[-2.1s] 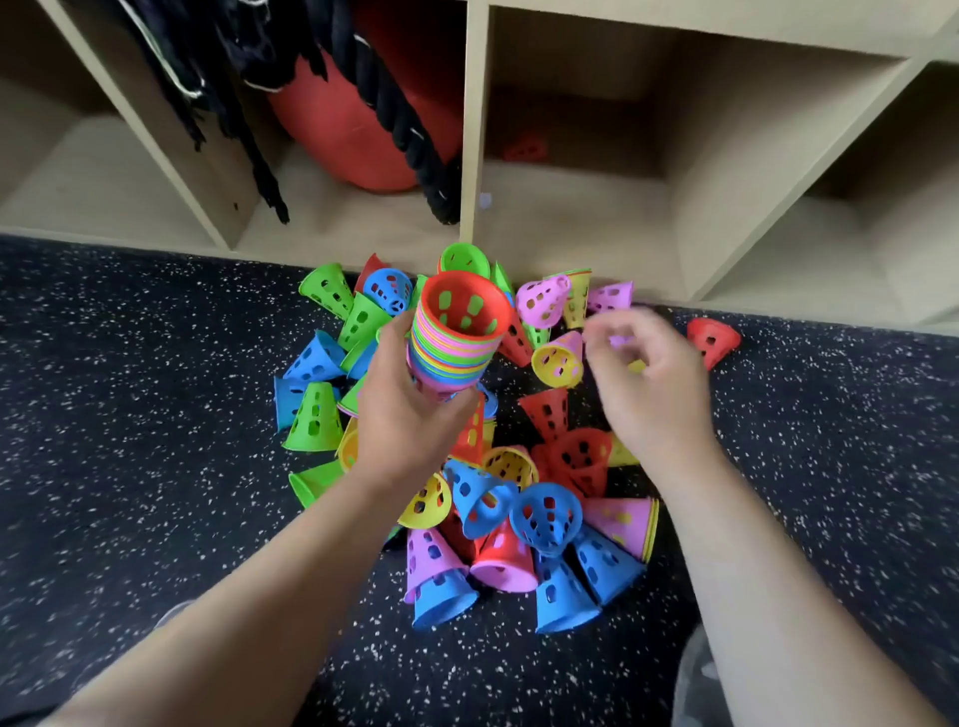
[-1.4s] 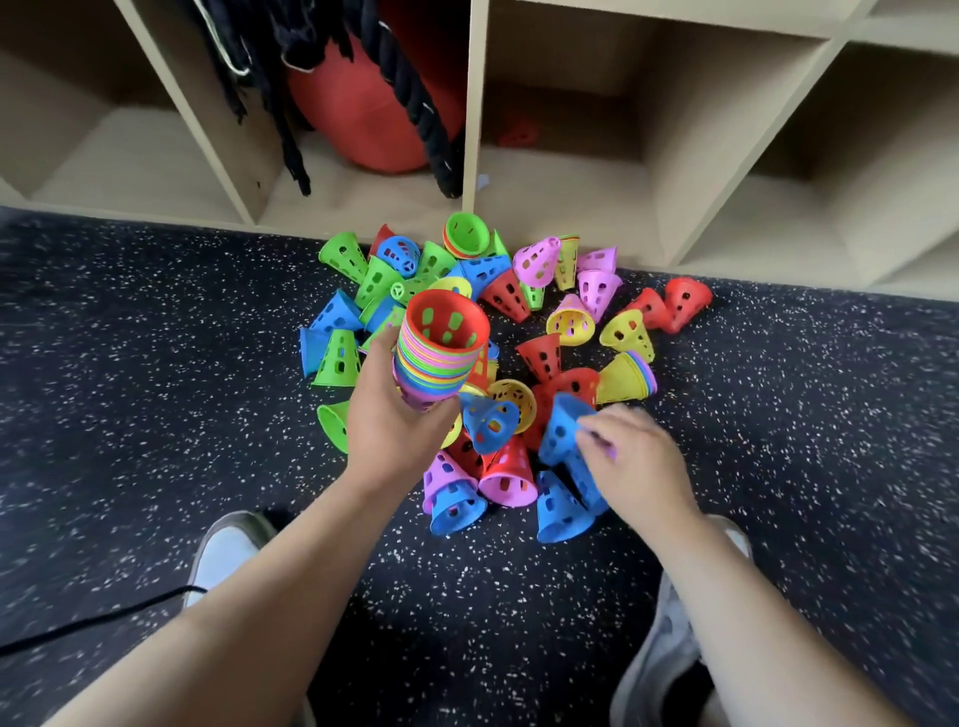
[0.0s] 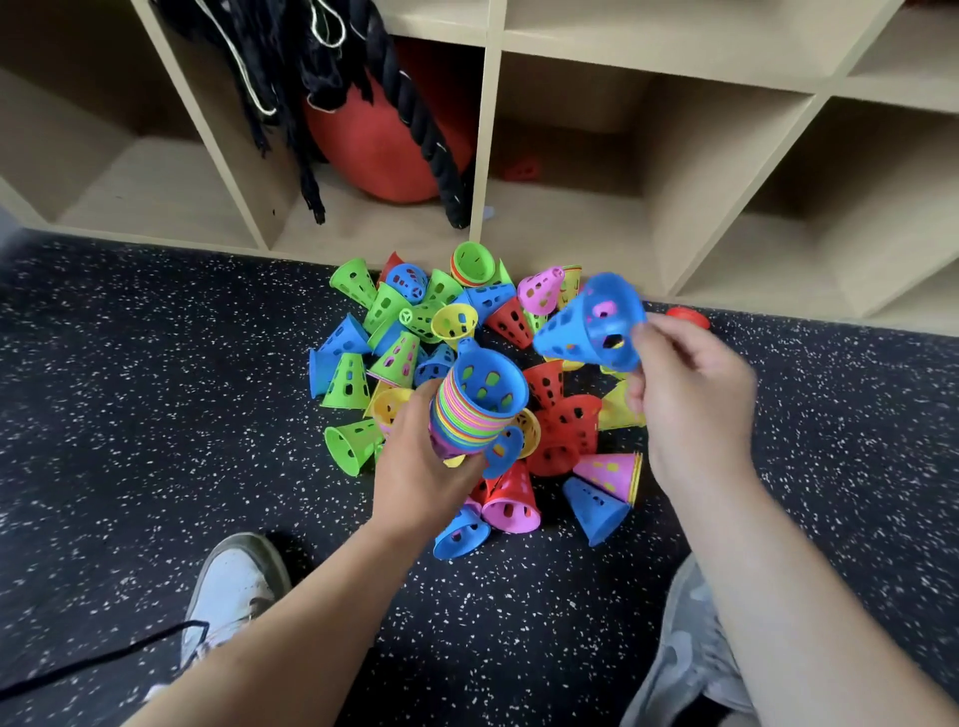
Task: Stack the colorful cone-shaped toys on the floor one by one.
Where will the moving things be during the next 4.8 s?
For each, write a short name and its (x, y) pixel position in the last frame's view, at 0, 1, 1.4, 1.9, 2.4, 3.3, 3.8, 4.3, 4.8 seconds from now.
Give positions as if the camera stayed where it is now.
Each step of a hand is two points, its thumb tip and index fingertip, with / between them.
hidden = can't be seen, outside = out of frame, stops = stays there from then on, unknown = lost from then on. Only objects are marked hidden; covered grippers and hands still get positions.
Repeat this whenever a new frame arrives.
stack of colorful cones: (474, 405) (489, 414) (486, 414) (500, 398) (503, 403) (526, 379) (534, 360) (521, 353) (517, 342)
blue cone: (592, 325) (500, 395) (498, 394) hidden hidden hidden hidden hidden hidden
blue cone: (595, 510) (560, 511) (588, 407) (511, 380) (514, 384) hidden hidden hidden hidden
pink cone with yellow cone inside: (610, 475) (610, 475) (610, 475) (610, 475) (626, 436) (536, 359) (541, 343) (533, 336) hidden
blue cone with purple cone inside: (646, 396) (646, 396) (646, 396) (646, 396) (646, 396) (646, 399) (643, 393) (567, 268) (525, 318)
left hand: (490, 446)/(452, 382) (500, 463)/(469, 395) (497, 458)/(468, 394) (502, 448)/(474, 378) (506, 450)/(481, 383) (535, 428)/(507, 365) (541, 409)/(525, 340) (530, 402)/(507, 334) (521, 397)/(514, 334)
right hand: (633, 332)/(628, 322) (575, 522)/(569, 493) (626, 404)/(611, 404) (663, 389)/(659, 378) (649, 444)/(641, 443) (637, 413)/(647, 394) (655, 399)/(647, 396) (600, 286)/(592, 277) (621, 404)/(628, 408)

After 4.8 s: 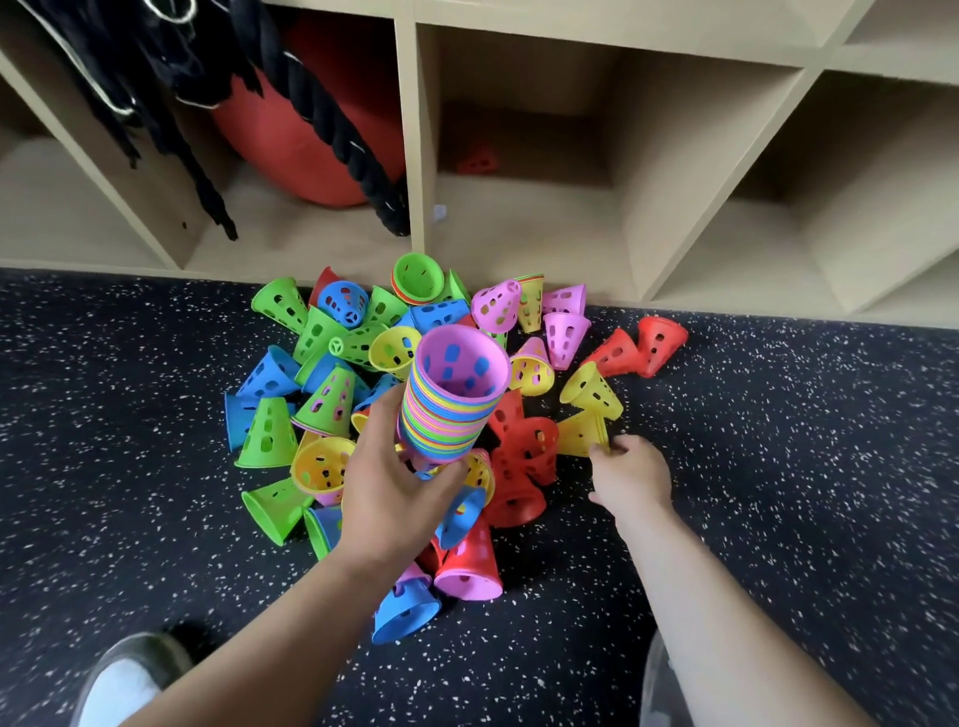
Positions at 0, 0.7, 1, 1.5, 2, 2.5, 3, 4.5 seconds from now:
stack of colorful cones: (450, 397) (446, 382) (438, 374) (439, 380) (431, 367) (394, 365) (389, 352) (322, 340)
yellow cone: (583, 433) (525, 268) (448, 340) (451, 347) hidden hidden hidden hidden
yellow cone: hidden (557, 420) (574, 432) (609, 385) (442, 333) (398, 335) (396, 322) hidden
yellow cone: hidden hidden hidden (552, 389) (494, 366) (461, 363) (472, 209) hidden
left hand: (462, 460)/(441, 395) (455, 441)/(418, 372) (447, 438)/(407, 369) (450, 440)/(409, 371) (441, 430)/(403, 364) (413, 425)/(368, 364) (407, 407)/(363, 348) (343, 406)/(287, 342)
right hand: (590, 441)/(599, 443) (581, 276)/(574, 267) (610, 392)/(643, 384) (636, 396)/(634, 391) (575, 311)/(558, 298) (453, 363)/(469, 354) (527, 214)/(513, 198) (327, 264)/(323, 235)

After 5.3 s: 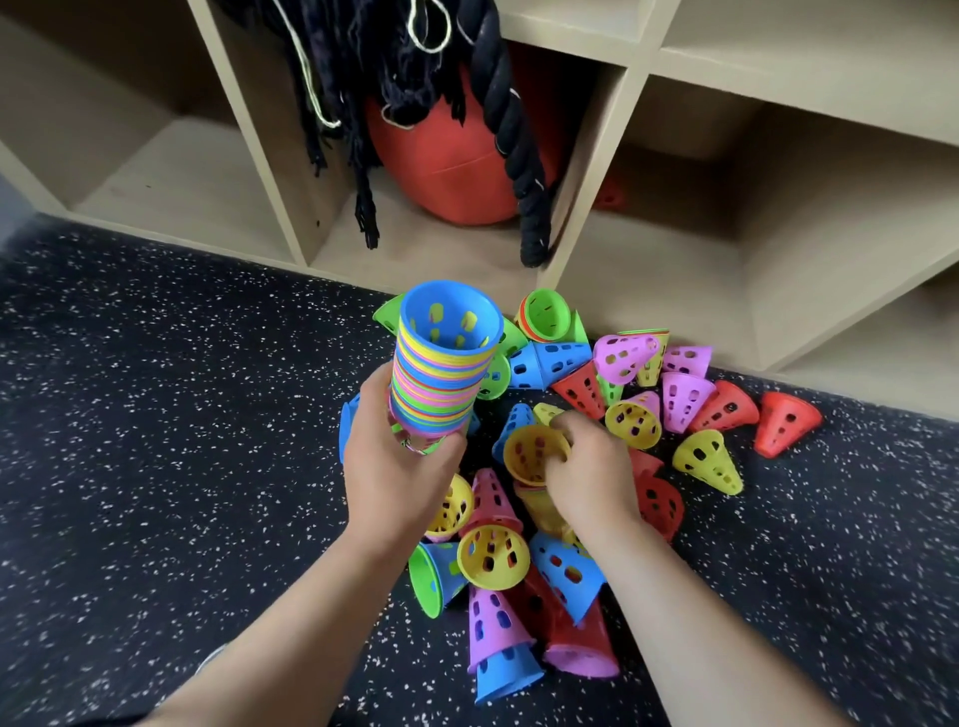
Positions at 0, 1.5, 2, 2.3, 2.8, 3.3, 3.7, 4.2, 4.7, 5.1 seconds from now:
stack of colorful cones: (441, 364) (510, 374) (480, 380) (491, 377) (489, 372) (483, 374) (505, 387) (499, 374) (496, 371) (518, 383)
red cone with yellow cone inside: (535, 454) (526, 329) (496, 343) (511, 345) hidden hidden hidden hidden hidden hidden
yellow cone: (548, 415) (548, 415) (568, 418) (620, 334) (502, 337) (493, 342) (524, 358) hidden hidden hidden
blue cone: (514, 430) (514, 430) (514, 430) (514, 430) (514, 430) (560, 431) (638, 290) (500, 344) (494, 344) (516, 356)
pink cone: (623, 357) (623, 357) (623, 357) (623, 357) (623, 357) (623, 357) (623, 357) (626, 355) (622, 411) (635, 429)
left hand: (459, 428)/(425, 368) (539, 448)/(498, 380) (512, 435)/(470, 367) (504, 437)/(466, 366) (499, 434)/(458, 364) (493, 436)/(456, 364) (507, 451)/(477, 375) (514, 435)/(473, 364) (510, 430)/(473, 363) (525, 444)/(501, 374)
right hand: (564, 453)/(552, 419) (567, 376)/(567, 328) (579, 411)/(592, 439) (659, 349)/(649, 334) (594, 410)/(584, 384) (598, 404)/(580, 392) (695, 293)/(671, 284) (656, 342)/(657, 319) (621, 425)/(623, 394) (654, 409)/(641, 399)

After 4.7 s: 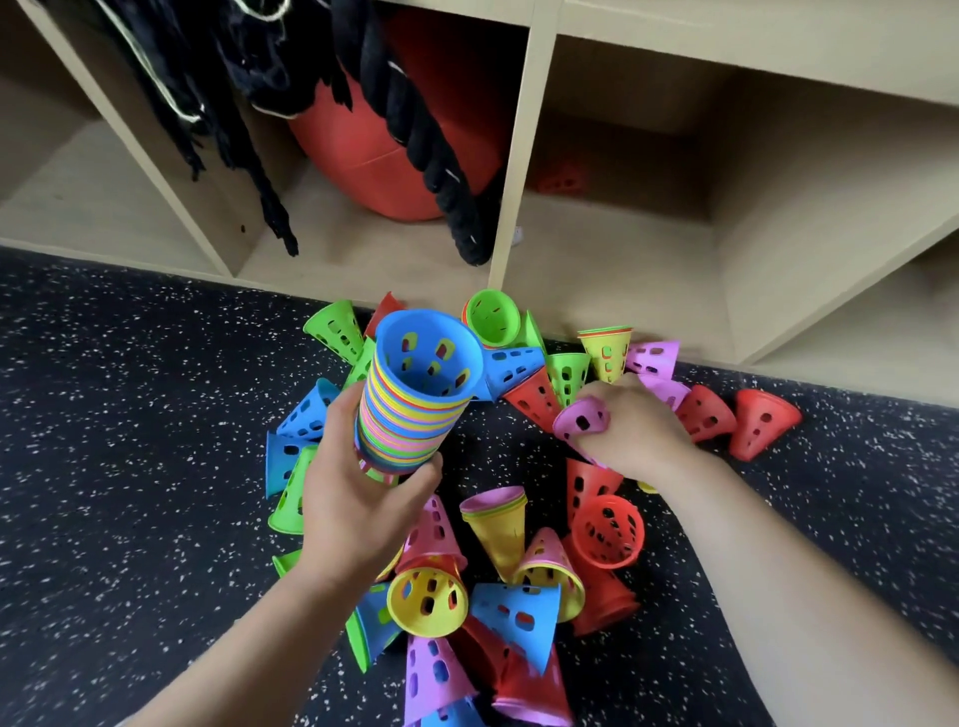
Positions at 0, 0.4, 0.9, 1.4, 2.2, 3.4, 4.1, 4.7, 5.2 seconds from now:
stack of colorful cones: (414, 396) (435, 410) (454, 419) (416, 391) (437, 410) (416, 406) (391, 389) (424, 399) (436, 432)
blue cone: (429, 357) (458, 379) hidden hidden hidden hidden hidden hidden hidden
pink cone: (580, 420) (592, 444) (475, 378) (430, 350) hidden hidden hidden hidden hidden
green cone: (566, 375) (566, 375) (566, 375) (563, 378) (461, 361) (439, 360) hidden hidden hidden
blue cone: (512, 367) (512, 367) (512, 367) (512, 367) (512, 367) (574, 323) (406, 343) hidden hidden
red cone: (533, 399) (533, 399) (533, 399) (533, 399) (533, 399) (533, 399) (522, 441) (456, 345) (468, 370)
left hand: (434, 461)/(383, 389) (450, 477)/(409, 403) (470, 492)/(423, 419) (438, 459)/(387, 393) (450, 486)/(400, 408) (429, 482)/(381, 405) (407, 470)/(355, 394) (424, 488)/(377, 403) (439, 533)/(378, 437)
right hand: (573, 439)/(577, 403) (605, 423)/(592, 411) (593, 374)/(569, 349) (568, 370)/(564, 342) (583, 365)/(564, 342) (583, 346)/(603, 346) (535, 440)/(506, 422) (539, 335)/(531, 295) (631, 540)/(609, 504)

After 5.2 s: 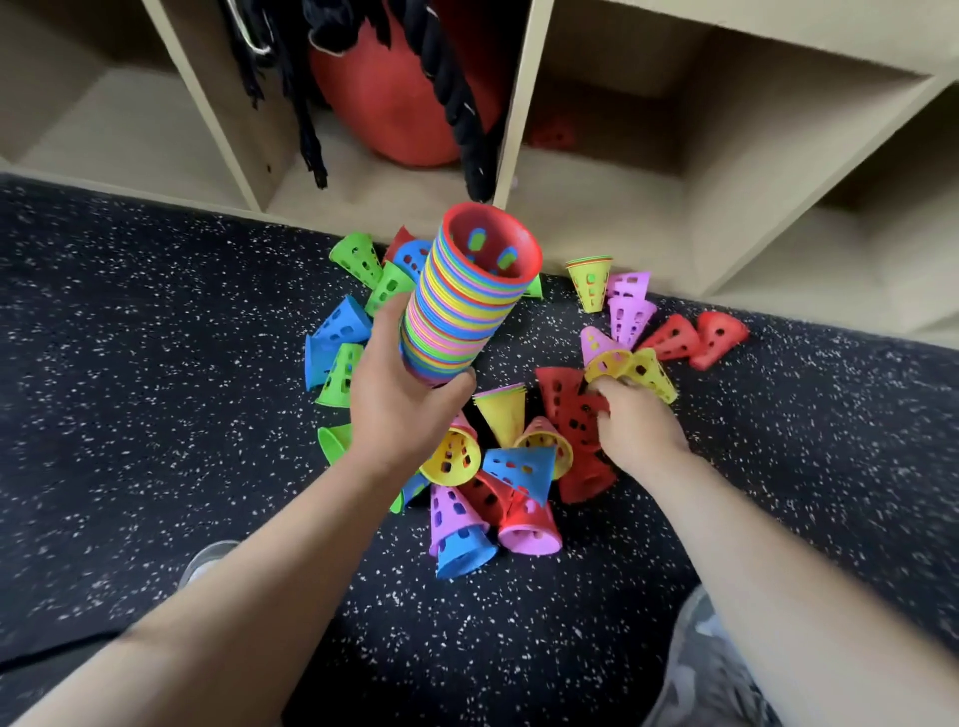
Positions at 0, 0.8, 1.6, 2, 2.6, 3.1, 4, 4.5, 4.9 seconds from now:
stack of colorful cones: (465, 295) (495, 330) (534, 368) (532, 314) (579, 293) (558, 296) (538, 393) (562, 406) (509, 377)
red cone: (589, 420) (527, 278) (573, 322) (572, 263) hidden hidden hidden hidden hidden
red cone: (584, 474) (584, 474) (585, 453) (691, 280) (610, 244) (578, 243) (545, 346) (565, 381) hidden
blue cone: (521, 471) (521, 471) (521, 471) (521, 471) (521, 471) (521, 471) (624, 466) (630, 316) (478, 348)
left hand: (466, 372)/(421, 298) (493, 412)/(448, 330) (535, 448)/(493, 364) (531, 386)/(487, 311) (570, 373)/(528, 291) (560, 378)/(515, 296) (534, 473)/(511, 395) (556, 473)/(555, 391) (537, 453)/(517, 395)
right hand: (607, 410)/(590, 387) (688, 344)/(678, 324) (619, 477)/(593, 459) (730, 301)/(718, 295) (713, 204)/(727, 173) (742, 310)/(741, 286) (668, 475)/(655, 455) (737, 336)/(773, 256) (619, 380)/(606, 354)

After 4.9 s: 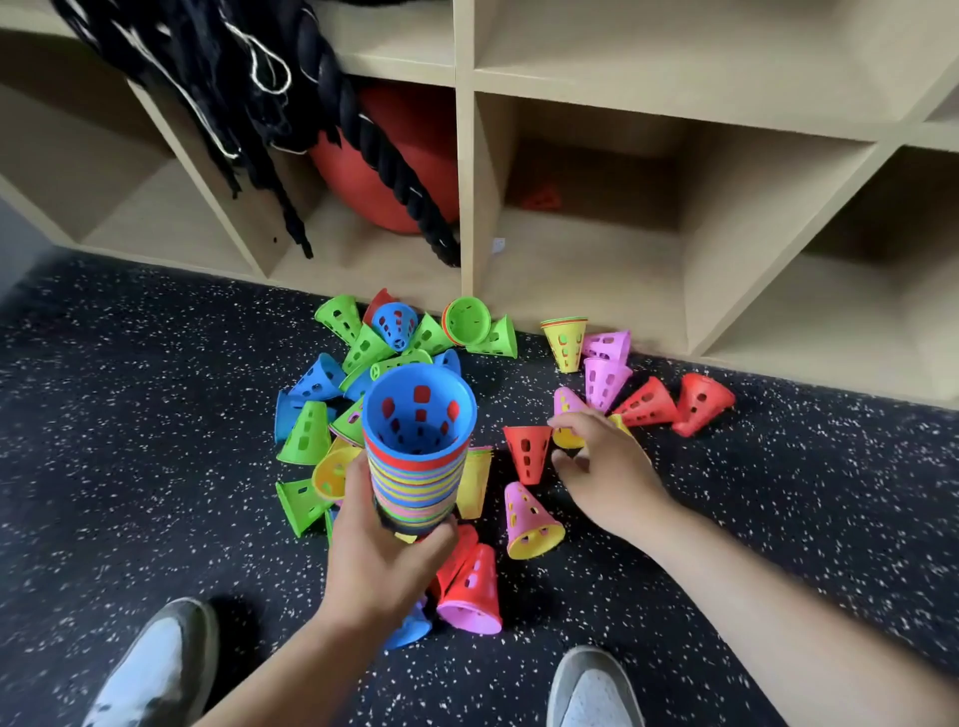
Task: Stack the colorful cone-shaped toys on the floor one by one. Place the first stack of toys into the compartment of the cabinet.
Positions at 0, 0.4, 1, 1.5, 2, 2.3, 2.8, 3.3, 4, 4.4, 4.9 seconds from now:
stack of colorful cones: (418, 448) (417, 422) (438, 404) (440, 402) (469, 398) (459, 393) (478, 388) (479, 380) (474, 375) (473, 366) (478, 289)
blue cone: (420, 412) (421, 384) hidden hidden hidden hidden hidden hidden hidden hidden hidden
red cone: (527, 451) (531, 422) (444, 365) (441, 364) hidden hidden hidden hidden hidden hidden hidden
pink cone with yellow cone inside: (569, 418) (569, 418) (569, 418) (560, 405) (480, 354) (464, 349) (486, 346) hidden hidden hidden hidden
yellow cone: (619, 442) (619, 442) (619, 442) (619, 442) (619, 442) (613, 437) (614, 309) (481, 345) (473, 341) hidden hidden
pink cone: (605, 382) (605, 382) (605, 382) (605, 382) (605, 382) (605, 382) (605, 382) (605, 382) (597, 353) (489, 287) (520, 220)
left hand: (448, 527)/(416, 468) (448, 493)/(404, 430) (462, 477)/(423, 416) (465, 473)/(424, 410) (482, 469)/(447, 409) (481, 468)/(446, 404) (491, 459)/(458, 403) (493, 451)/(462, 396) (490, 447)/(462, 398) (497, 438)/(460, 384) (473, 392)/(438, 303)
right hand: (556, 451)/(544, 423) (540, 419)/(533, 420) (610, 354)/(603, 328) (584, 383)/(576, 385) (579, 283)/(570, 272) (621, 423)/(601, 398) (656, 307)/(658, 294) (644, 350)/(641, 330) (610, 356)/(600, 355) (512, 290)/(509, 262) (559, 270)/(554, 190)

